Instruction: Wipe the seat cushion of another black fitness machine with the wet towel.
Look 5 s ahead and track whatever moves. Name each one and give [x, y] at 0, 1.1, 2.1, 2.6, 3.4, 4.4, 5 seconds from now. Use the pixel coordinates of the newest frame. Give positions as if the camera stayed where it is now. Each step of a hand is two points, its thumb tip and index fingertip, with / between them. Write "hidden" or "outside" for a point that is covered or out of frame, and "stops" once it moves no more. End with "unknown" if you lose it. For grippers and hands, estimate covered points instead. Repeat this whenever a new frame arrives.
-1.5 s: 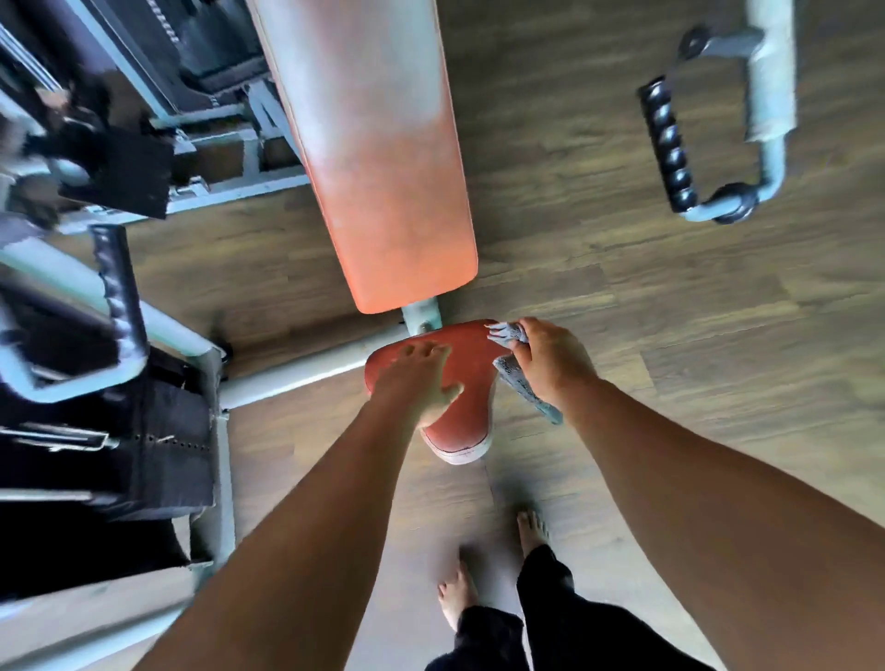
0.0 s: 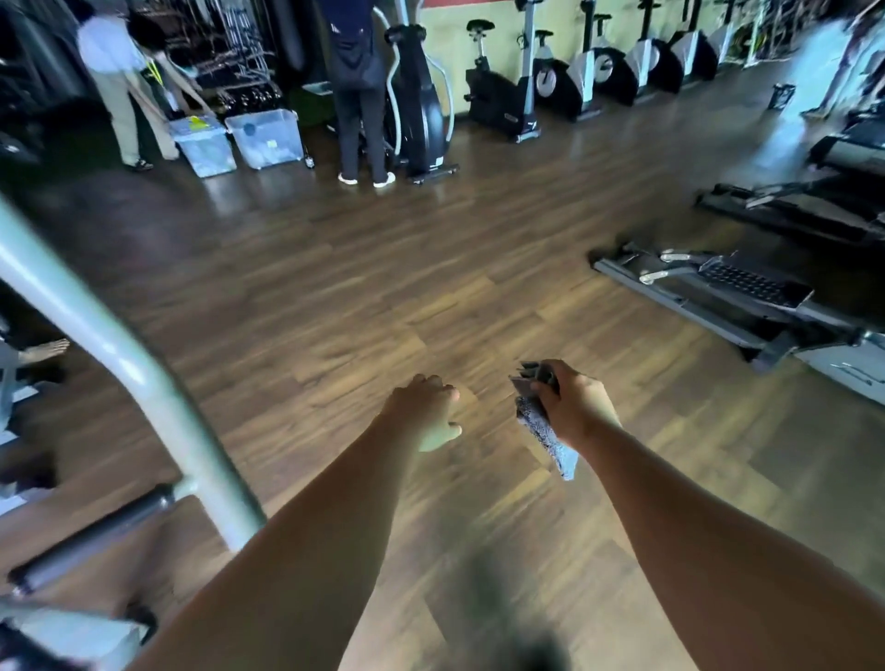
gray wet towel: [538, 415] [266, 221] [4, 235] outside outside outside outside
left hand: [460, 426]/[454, 394] [228, 254]/[211, 246] outside outside outside stops
right hand: [536, 383]/[533, 366] [247, 201]/[248, 201] outside outside outside outside outside

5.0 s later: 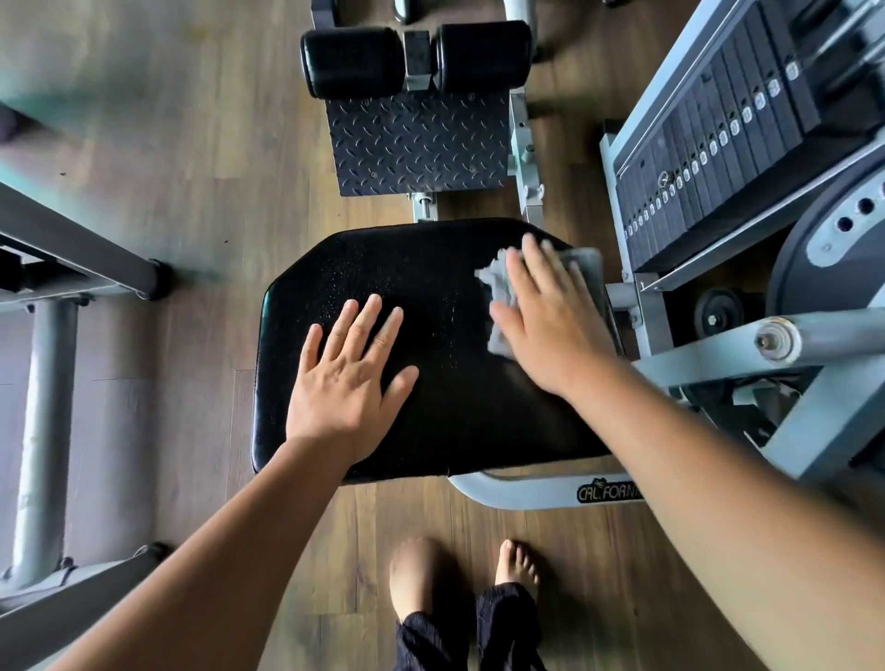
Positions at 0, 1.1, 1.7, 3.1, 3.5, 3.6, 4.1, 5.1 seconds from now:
gray wet towel: [545, 299] [446, 254] [450, 295] [409, 308] [349, 351] [363, 310] [331, 292] [374, 406]
left hand: [408, 363]/[390, 306] [353, 357]/[342, 305] [353, 359]/[342, 307] [301, 390]/[277, 339] [284, 414]/[255, 362] stops
right hand: [500, 299]/[516, 251] [405, 267]/[423, 224] [410, 324]/[424, 270] [366, 308]/[366, 257] [323, 370]/[303, 315] [337, 329]/[321, 281] [300, 299]/[286, 258] [334, 408]/[327, 348]

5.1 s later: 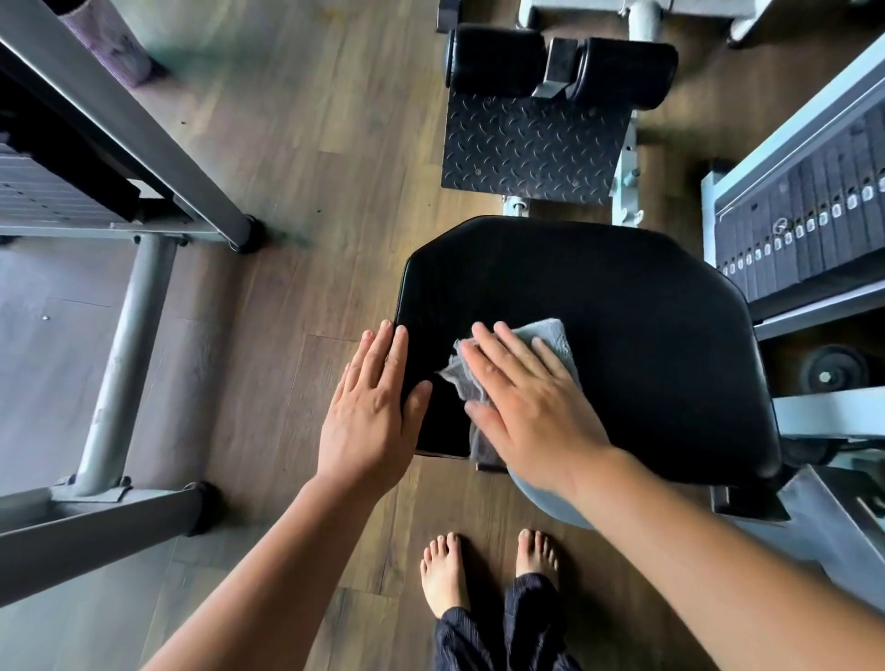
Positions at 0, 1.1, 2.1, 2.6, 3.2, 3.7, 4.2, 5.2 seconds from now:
gray wet towel: [512, 387] [438, 326] [437, 340] [451, 365] [590, 282] [528, 279] [464, 346] [525, 394]
left hand: [422, 378]/[396, 326] [412, 445]/[376, 363] [410, 446]/[378, 365] [413, 449]/[376, 363] [412, 447]/[379, 362] [414, 443]/[379, 361] stops
right hand: [473, 381]/[472, 322] [396, 334]/[398, 284] [393, 351]/[399, 297] [417, 367]/[420, 309] [554, 280]/[565, 242] [488, 289]/[492, 244] [442, 347]/[439, 293] [507, 400]/[501, 340]

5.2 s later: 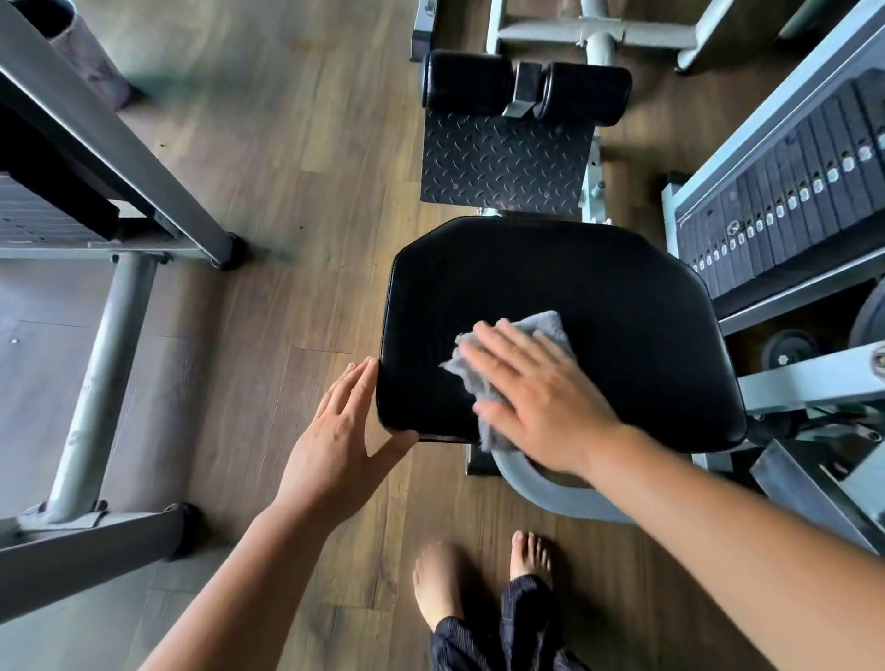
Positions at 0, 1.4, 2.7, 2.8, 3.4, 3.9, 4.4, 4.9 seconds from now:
gray wet towel: [512, 374] [434, 258] [448, 284] [450, 271] [600, 301] [490, 247] [614, 264] [607, 271]
right hand: [495, 380]/[486, 325] [406, 272]/[410, 235] [410, 296]/[414, 252] [404, 286]/[416, 242] [532, 310]/[556, 276] [442, 251]/[461, 214] [576, 276]/[587, 236] [560, 268]/[586, 237]

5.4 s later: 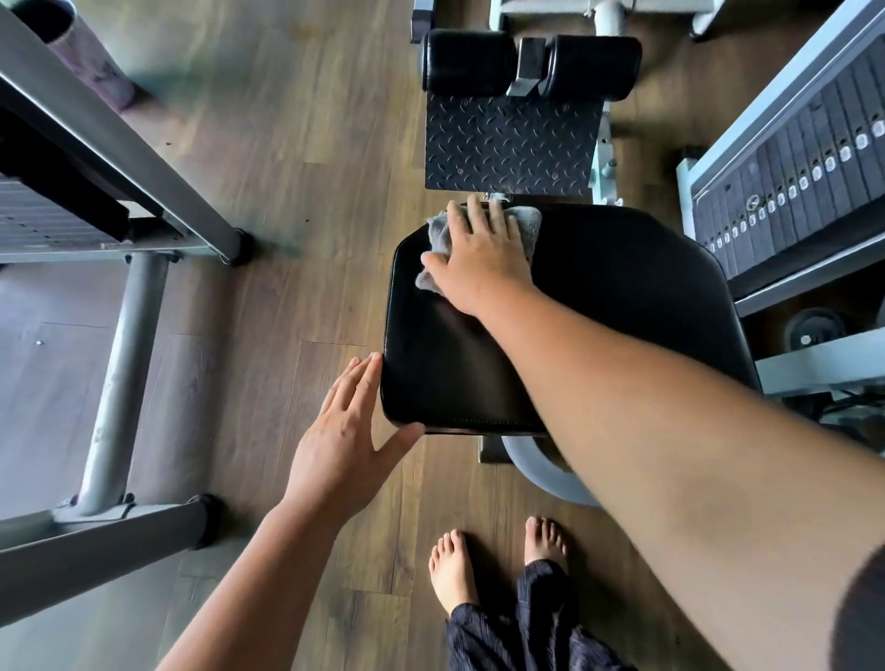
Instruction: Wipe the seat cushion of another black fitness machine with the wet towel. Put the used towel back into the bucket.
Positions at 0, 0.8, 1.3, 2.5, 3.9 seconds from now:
gray wet towel: [478, 244] [365, 337] outside hidden hidden
left hand: [419, 418]/[376, 348] [313, 413]/[264, 327] outside unknown
right hand: [425, 261]/[451, 212] [363, 306]/[363, 277] unknown

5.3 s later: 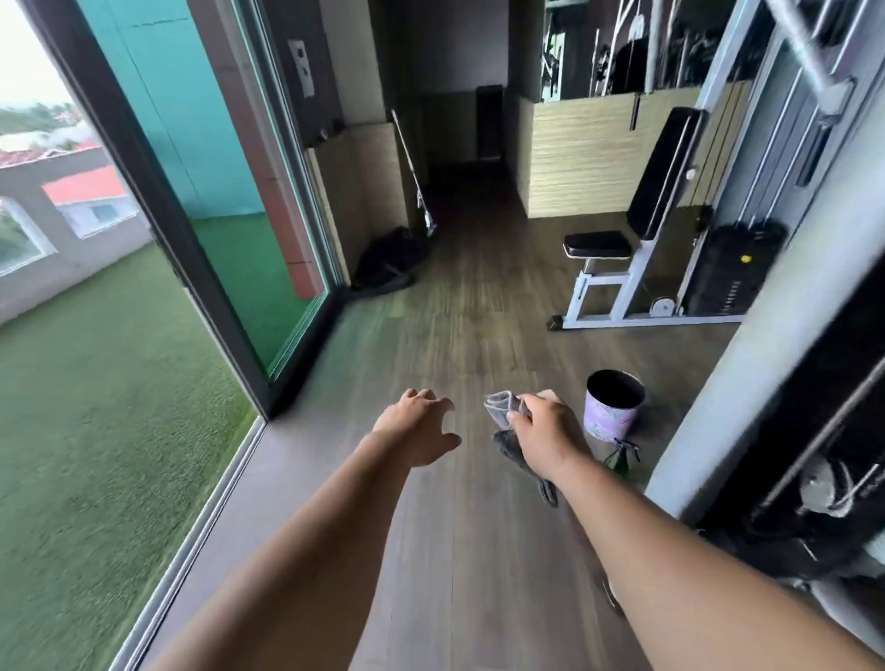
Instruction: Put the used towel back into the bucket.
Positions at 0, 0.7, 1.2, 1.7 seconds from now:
gray wet towel: [514, 440] [570, 286] [644, 293] [648, 369]
left hand: [460, 437]/[453, 405] [559, 280]/[566, 266] [645, 290]/[646, 292] [642, 363]/[641, 367]
right hand: [515, 415]/[516, 419] [567, 266]/[574, 269] [650, 277]/[650, 286] [662, 370]/[661, 369]

